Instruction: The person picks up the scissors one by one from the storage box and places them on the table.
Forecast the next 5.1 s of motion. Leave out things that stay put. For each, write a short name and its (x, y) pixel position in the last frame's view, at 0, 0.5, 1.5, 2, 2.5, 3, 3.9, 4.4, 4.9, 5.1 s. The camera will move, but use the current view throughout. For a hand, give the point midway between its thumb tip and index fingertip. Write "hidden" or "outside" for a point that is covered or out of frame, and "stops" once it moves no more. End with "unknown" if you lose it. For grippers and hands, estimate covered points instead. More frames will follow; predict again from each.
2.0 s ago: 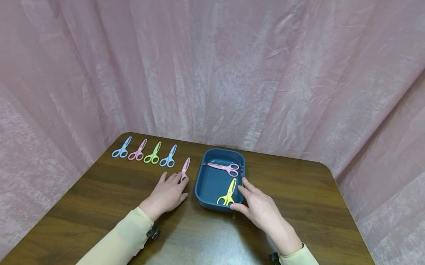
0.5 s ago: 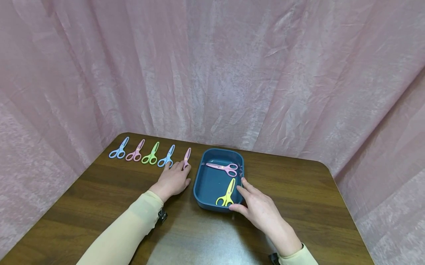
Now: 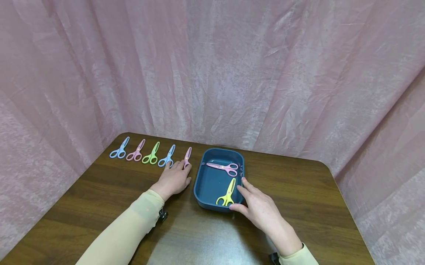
yellow scissors: (228, 194) (228, 194) (228, 194) (228, 194) (228, 194) (228, 194) (229, 191) (229, 191) (225, 187) (223, 185)
left hand: (189, 172) (189, 171) (195, 165) (212, 176) (218, 185) (223, 191) (230, 197) (229, 200) (225, 195) (223, 195)

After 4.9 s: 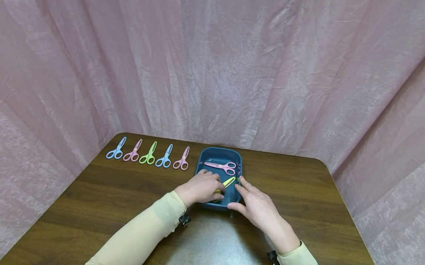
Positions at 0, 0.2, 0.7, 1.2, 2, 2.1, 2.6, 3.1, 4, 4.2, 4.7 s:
yellow scissors: (222, 186) (221, 185) (221, 185) (221, 184) (221, 184) (221, 184) (220, 181) (216, 176) (204, 172) (199, 171) (190, 171)
left hand: (222, 195) (221, 194) (217, 194) (217, 193) (218, 193) (218, 192) (217, 190) (214, 186) (201, 183) (197, 182) (188, 181)

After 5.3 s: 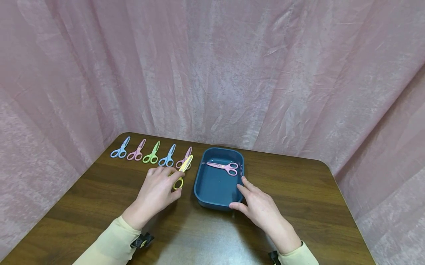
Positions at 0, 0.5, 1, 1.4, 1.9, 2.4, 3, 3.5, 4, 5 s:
yellow scissors: (181, 171) (176, 174) (174, 179) (172, 183) (172, 183) (170, 185) (170, 184) (164, 183) (161, 183) (138, 182)
left hand: (180, 180) (175, 184) (173, 188) (170, 191) (170, 191) (171, 198) (170, 198) (166, 196) (163, 195) (141, 195)

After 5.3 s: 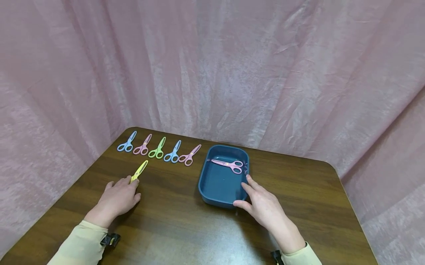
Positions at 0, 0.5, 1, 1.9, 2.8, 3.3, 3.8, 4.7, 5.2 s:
yellow scissors: (135, 176) (119, 174) (112, 172) (110, 171) (114, 170) stops
left hand: (137, 188) (124, 184) (117, 181) (114, 180) (124, 170) (153, 169) (176, 172) (209, 178) (220, 176)

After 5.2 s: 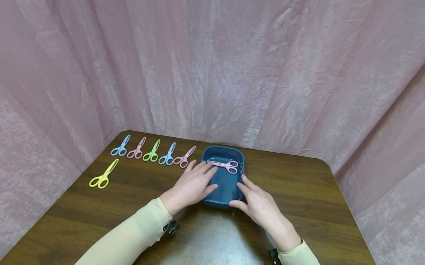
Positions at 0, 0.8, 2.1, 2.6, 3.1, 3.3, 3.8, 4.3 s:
pink scissors: (224, 165) (224, 165) (224, 168) (223, 170) (221, 172) stops
left hand: (215, 177) (223, 173) (229, 175) (229, 179) (229, 180) (229, 181) (225, 188) (222, 183)

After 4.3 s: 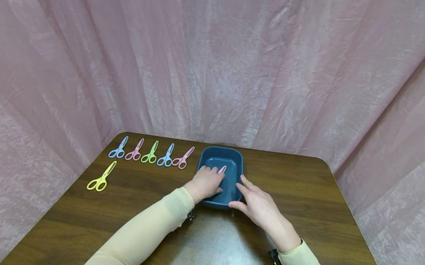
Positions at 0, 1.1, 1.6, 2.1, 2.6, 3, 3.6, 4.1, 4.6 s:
pink scissors: (218, 174) (217, 175) (220, 176) (221, 175) (222, 172) (217, 168) (204, 166) (190, 167) (176, 171)
left hand: (221, 184) (216, 185) (219, 183) (220, 183) (221, 177) (217, 174) (202, 173) (187, 176) (173, 179)

